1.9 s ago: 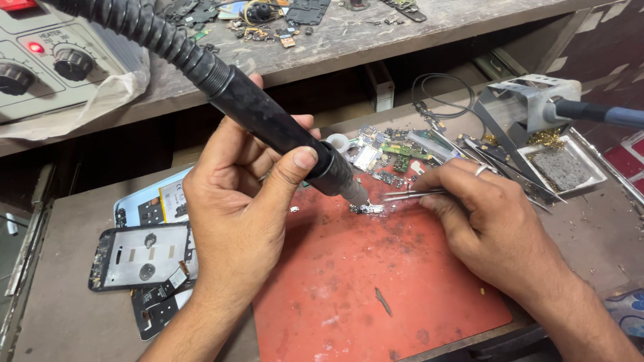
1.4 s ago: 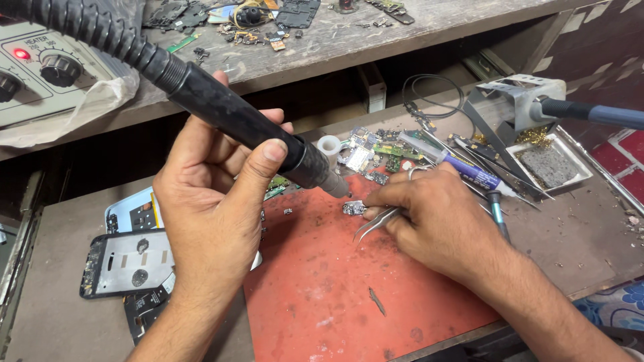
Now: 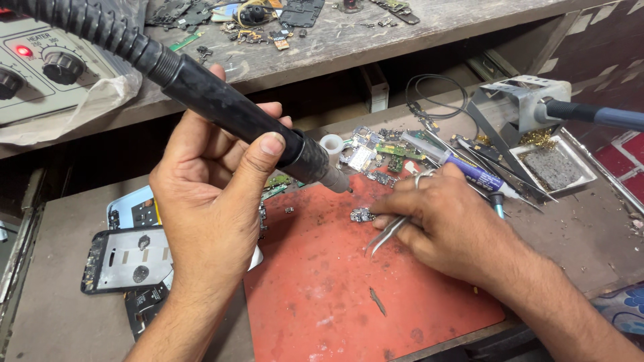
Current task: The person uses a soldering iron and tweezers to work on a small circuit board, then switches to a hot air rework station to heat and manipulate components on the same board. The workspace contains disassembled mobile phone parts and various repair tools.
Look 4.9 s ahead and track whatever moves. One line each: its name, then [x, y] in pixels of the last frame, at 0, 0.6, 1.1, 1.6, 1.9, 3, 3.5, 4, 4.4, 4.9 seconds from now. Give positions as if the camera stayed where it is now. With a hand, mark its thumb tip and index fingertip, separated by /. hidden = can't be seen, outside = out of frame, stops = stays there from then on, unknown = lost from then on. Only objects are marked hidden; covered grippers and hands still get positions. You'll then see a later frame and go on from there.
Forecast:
black hot air gun handpiece: [241, 117] [240, 115] [238, 113] [240, 119] [239, 117] [240, 115] [245, 119] [283, 130] [319, 134] [316, 140]
curved metal tweezers: [396, 224] [423, 209] [413, 206] [408, 199] [424, 193] [411, 235] [416, 233] [475, 162] [452, 197] [449, 203]
small circuit board with metal port: [362, 215] [387, 214] [385, 205] [384, 197] [398, 187] [384, 209] [383, 212] [394, 213] stops
left hand: [272, 138]/[220, 71] [272, 136]/[218, 68] [271, 137]/[218, 72] [271, 138]/[218, 72] [270, 137]/[216, 71] [272, 137]/[219, 69] [275, 140]/[224, 72] [314, 156]/[264, 82] [351, 162]/[301, 90] [347, 167]/[298, 100]
right hand: [396, 228]/[375, 212] [424, 212]/[408, 203] [428, 212]/[414, 197] [415, 210]/[407, 188] [424, 203]/[415, 183] [410, 228]/[406, 213] [407, 228]/[398, 210] [460, 182]/[458, 164] [465, 203]/[456, 192] [463, 204]/[455, 193]

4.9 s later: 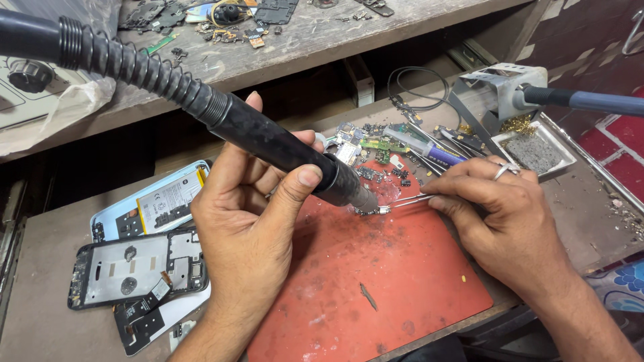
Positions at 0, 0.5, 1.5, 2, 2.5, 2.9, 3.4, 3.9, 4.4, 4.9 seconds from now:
curved metal tweezers: [423, 198] [460, 169] [421, 202] [421, 204] [422, 189] [425, 191] [422, 197] stops
right hand: [436, 199]/[428, 188] [464, 175]/[459, 159] [441, 206]/[434, 191] [437, 208]/[430, 195] [433, 195]/[429, 182] [436, 197]/[428, 184] [439, 201]/[426, 191] stops

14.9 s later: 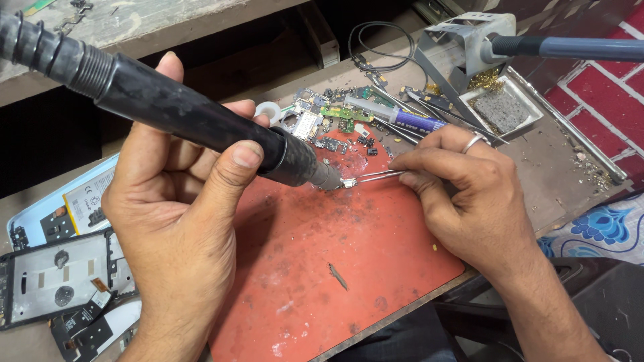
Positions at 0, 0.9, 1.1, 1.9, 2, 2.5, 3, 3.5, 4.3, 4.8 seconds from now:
black hot air gun handpiece: [204, 120] [221, 124] [220, 122] [203, 121] [207, 121] stops
left hand: [250, 144]/[172, 65] [266, 145]/[183, 62] [264, 146]/[183, 65] [255, 145]/[170, 66] [257, 142]/[172, 59] [259, 143]/[174, 62] [255, 147]/[172, 66] stops

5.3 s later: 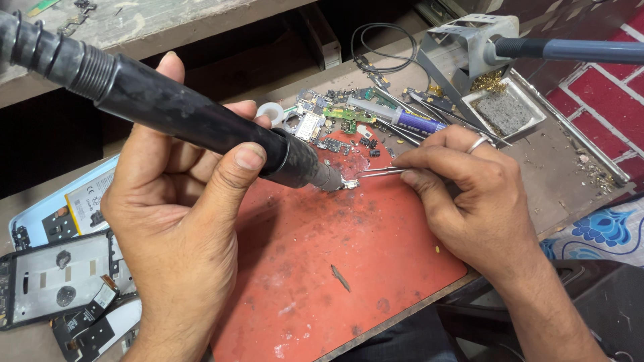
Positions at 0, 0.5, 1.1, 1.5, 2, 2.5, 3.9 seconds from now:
black hot air gun handpiece: [206, 121] [216, 123] [227, 124] stops
left hand: [255, 146]/[173, 64] [264, 148]/[180, 64] [271, 151]/[189, 68] stops

